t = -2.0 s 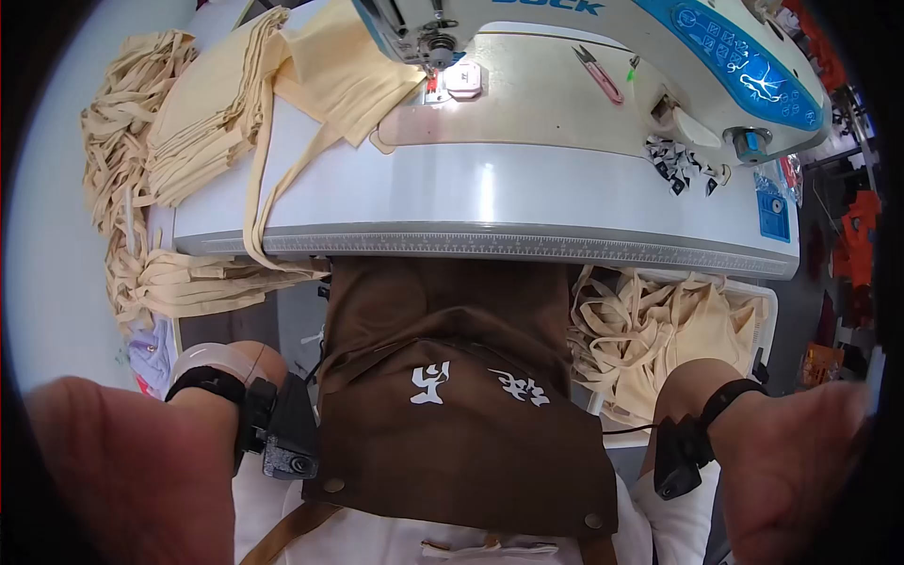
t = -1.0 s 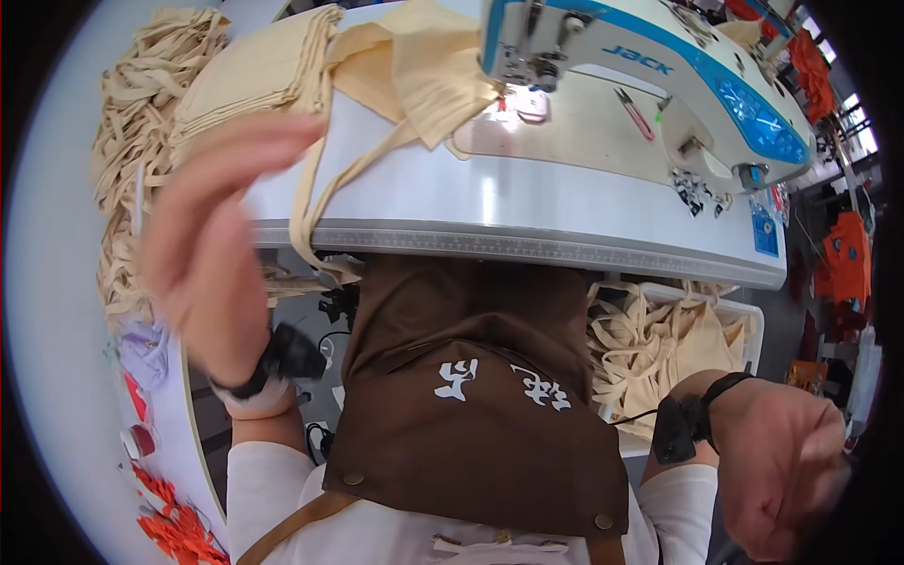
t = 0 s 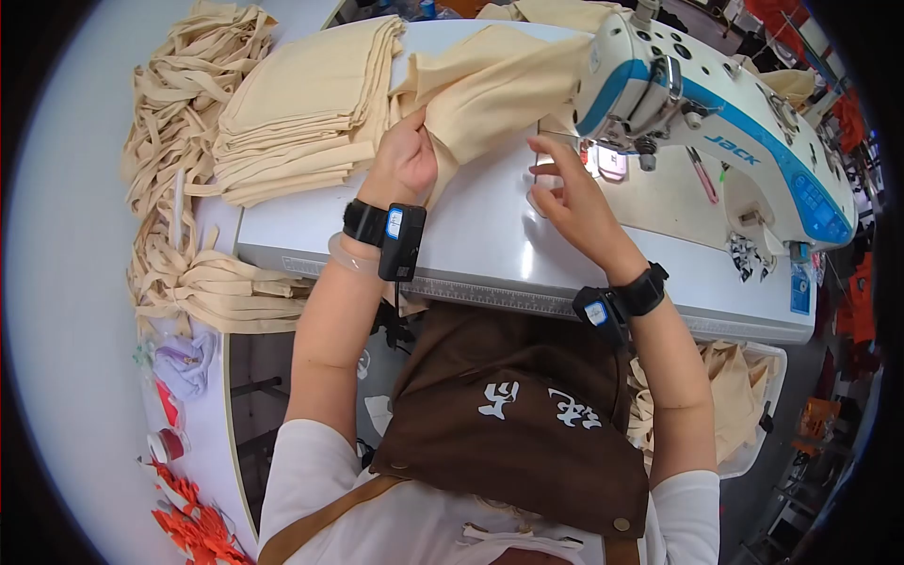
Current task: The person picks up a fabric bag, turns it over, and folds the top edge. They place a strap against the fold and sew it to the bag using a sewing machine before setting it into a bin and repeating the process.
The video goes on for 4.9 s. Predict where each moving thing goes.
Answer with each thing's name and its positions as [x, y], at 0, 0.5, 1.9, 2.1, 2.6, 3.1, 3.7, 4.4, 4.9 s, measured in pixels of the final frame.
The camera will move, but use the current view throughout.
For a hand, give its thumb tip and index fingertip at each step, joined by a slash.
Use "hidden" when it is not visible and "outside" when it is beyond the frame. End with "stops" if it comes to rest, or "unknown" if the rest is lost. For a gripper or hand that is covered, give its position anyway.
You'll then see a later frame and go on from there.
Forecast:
cream canvas tote bag with handles: [487, 88] [391, 85] [388, 134] [384, 130] [381, 145] [384, 155] [385, 222] [420, 250] [459, 255]
left hand: [430, 99]/[461, 89] [317, 139]/[337, 104] [294, 189]/[321, 154] [317, 185]/[352, 150] [289, 188]/[316, 145] [445, 279]/[414, 225] [375, 293]/[390, 259] [436, 358]/[425, 279] [446, 375]/[459, 332]
right hand: [536, 189]/[533, 142] [430, 202]/[435, 100] [500, 197]/[525, 200] [470, 248]/[477, 242] [469, 255]/[447, 229] [438, 212]/[442, 207] [437, 243]/[450, 222] [442, 355]/[449, 335] [501, 287]/[484, 285]

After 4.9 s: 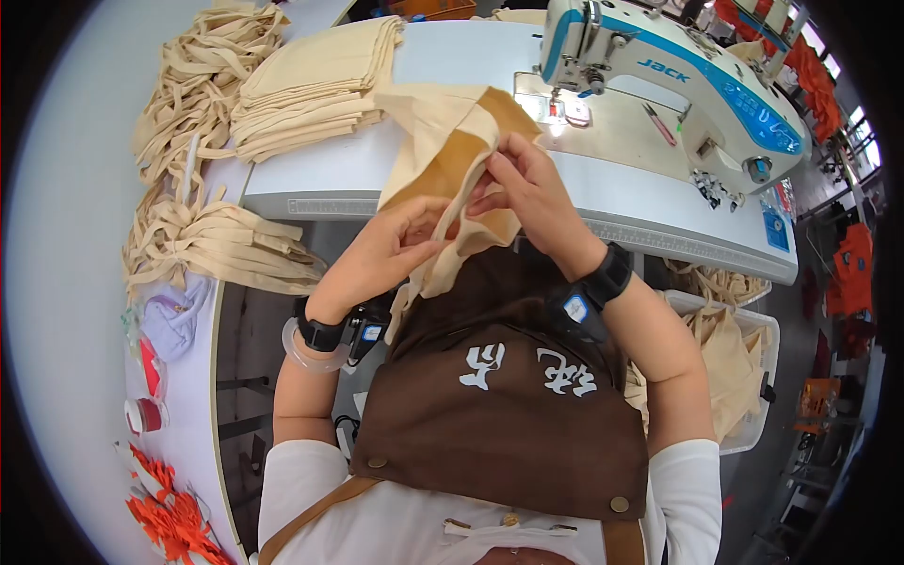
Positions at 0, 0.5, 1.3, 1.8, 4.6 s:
cream canvas tote bag with handles: [452, 162] [517, 199] [563, 197] hidden hidden
left hand: [444, 242]/[455, 207] [479, 301]/[494, 246] [382, 195]/[371, 176] unknown
right hand: [488, 152]/[475, 159] [552, 174]/[536, 184] [641, 250]/[649, 221] unknown

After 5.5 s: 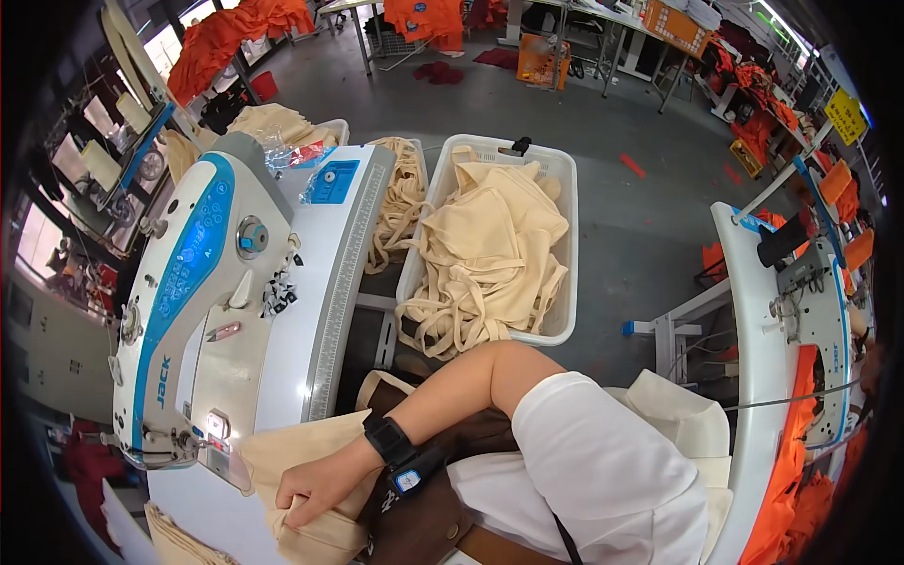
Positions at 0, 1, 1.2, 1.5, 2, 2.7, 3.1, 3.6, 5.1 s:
cream canvas tote bag with handles: [308, 473] [301, 461] [307, 468] [315, 479] [313, 494] [310, 518] [283, 528] [281, 539] outside
left hand: outside/[307, 552] [312, 546]/[299, 534] unknown
right hand: [293, 527]/[316, 508] [303, 506]/[319, 480] unknown

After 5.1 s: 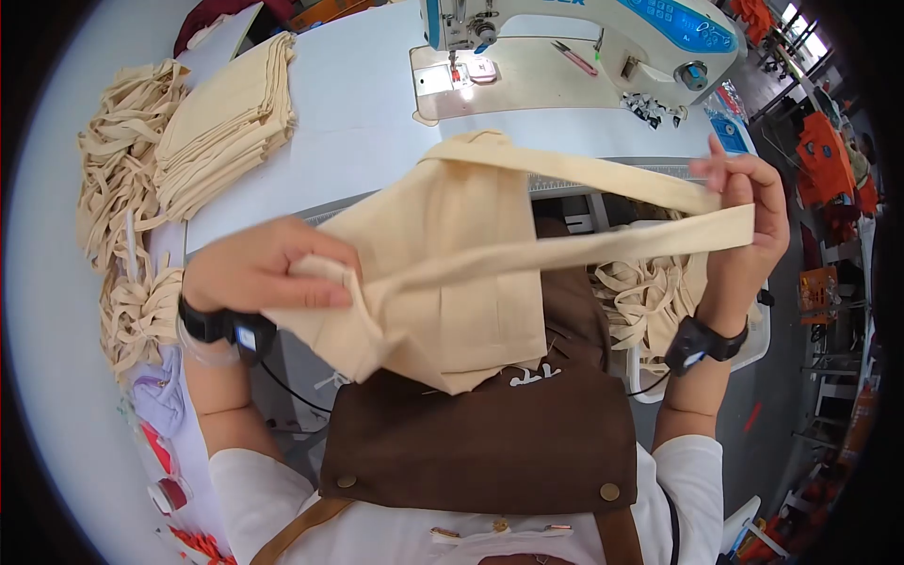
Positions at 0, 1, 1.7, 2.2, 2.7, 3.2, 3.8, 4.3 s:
cream canvas tote bag with handles: [431, 268] [453, 287] [453, 261] [457, 239] [442, 226] [423, 235] [433, 230] [443, 221]
left hand: [345, 308]/[353, 299] [495, 295]/[516, 280] [479, 233]/[485, 225] [476, 212]/[471, 203] [456, 222]/[451, 206] [445, 203]/[432, 197] [460, 197]/[464, 195] [467, 192]/[484, 203]
right hand: [730, 169]/[722, 162] [604, 257]/[589, 207] [512, 212]/[509, 213] [510, 200]/[514, 186] [511, 222]/[519, 207] [473, 185]/[509, 177] [474, 166]/[475, 163] [502, 172]/[504, 163]

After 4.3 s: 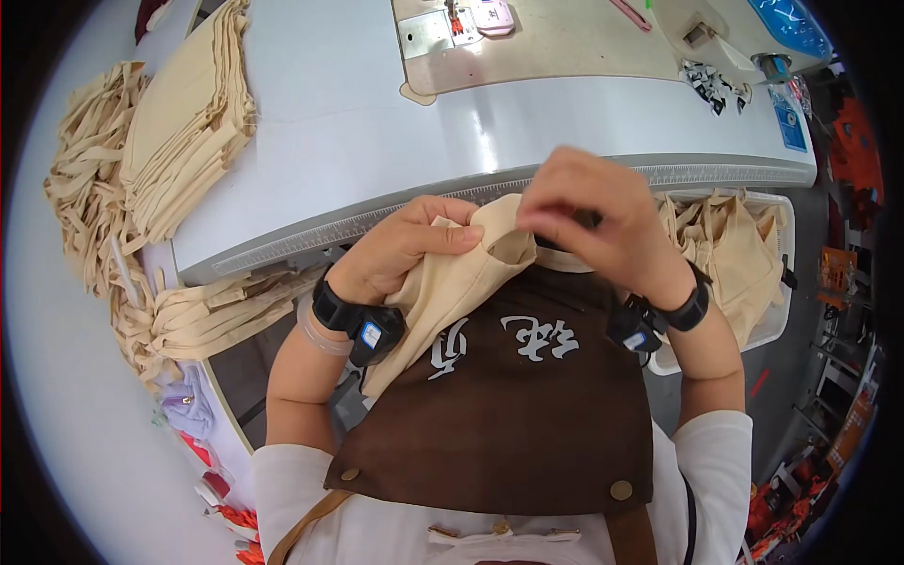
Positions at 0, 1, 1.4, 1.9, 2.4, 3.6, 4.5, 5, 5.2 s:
cream canvas tote bag with handles: [445, 282] [449, 291] [452, 295] [451, 297] [457, 292] [509, 319] [449, 310] [428, 324] [436, 325]
left hand: [477, 234]/[501, 234] [488, 236]/[515, 225] [496, 243]/[524, 223] [486, 233]/[511, 239] [493, 234]/[509, 239] [515, 276]/[528, 262] [505, 327]/[504, 326] [501, 314]/[481, 295] [474, 313]/[454, 284]
right hand: [527, 216]/[530, 204] [515, 242]/[519, 231] [524, 256]/[515, 240] [527, 256]/[511, 237] [518, 248]/[520, 233] [546, 313]/[550, 299] [521, 335]/[525, 334] [490, 259]/[488, 263] [488, 275]/[498, 271]

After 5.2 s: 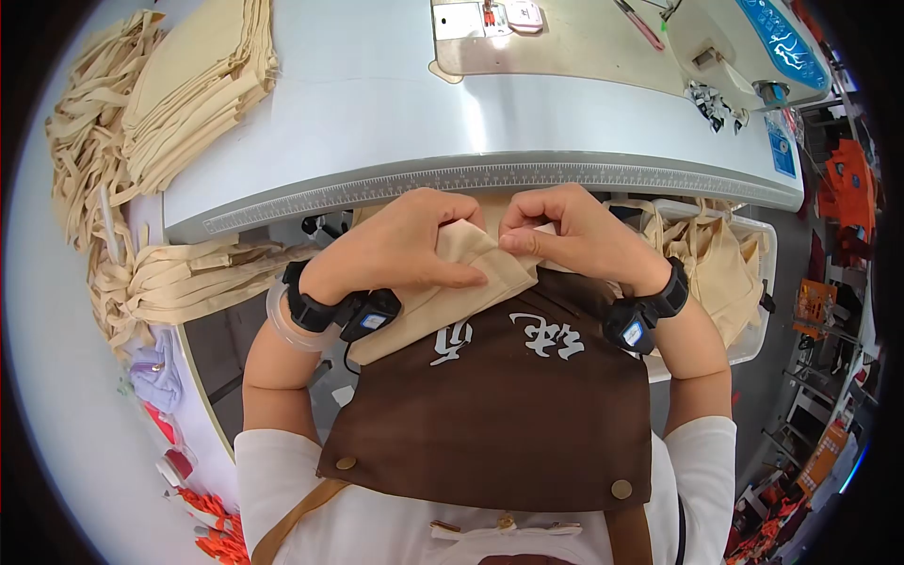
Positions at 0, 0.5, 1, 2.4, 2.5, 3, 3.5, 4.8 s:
cream canvas tote bag with handles: [445, 290] [428, 287] [344, 130] [356, 117] [352, 114] [366, 129] [363, 139] [359, 133]
left hand: [486, 278]/[466, 251] [449, 282]/[466, 238] outside [451, 178]/[495, 146] [449, 175]/[484, 140] [467, 97]/[471, 73] [474, 109]/[482, 92] [480, 101]/[487, 67]
right hand: [504, 242]/[511, 242] [495, 259]/[487, 248] [475, 48]/[476, 52] [487, 72]/[489, 73] [498, 58]/[496, 58] [499, 47]/[504, 46] [542, 96]/[545, 76] [516, 75]/[528, 74]

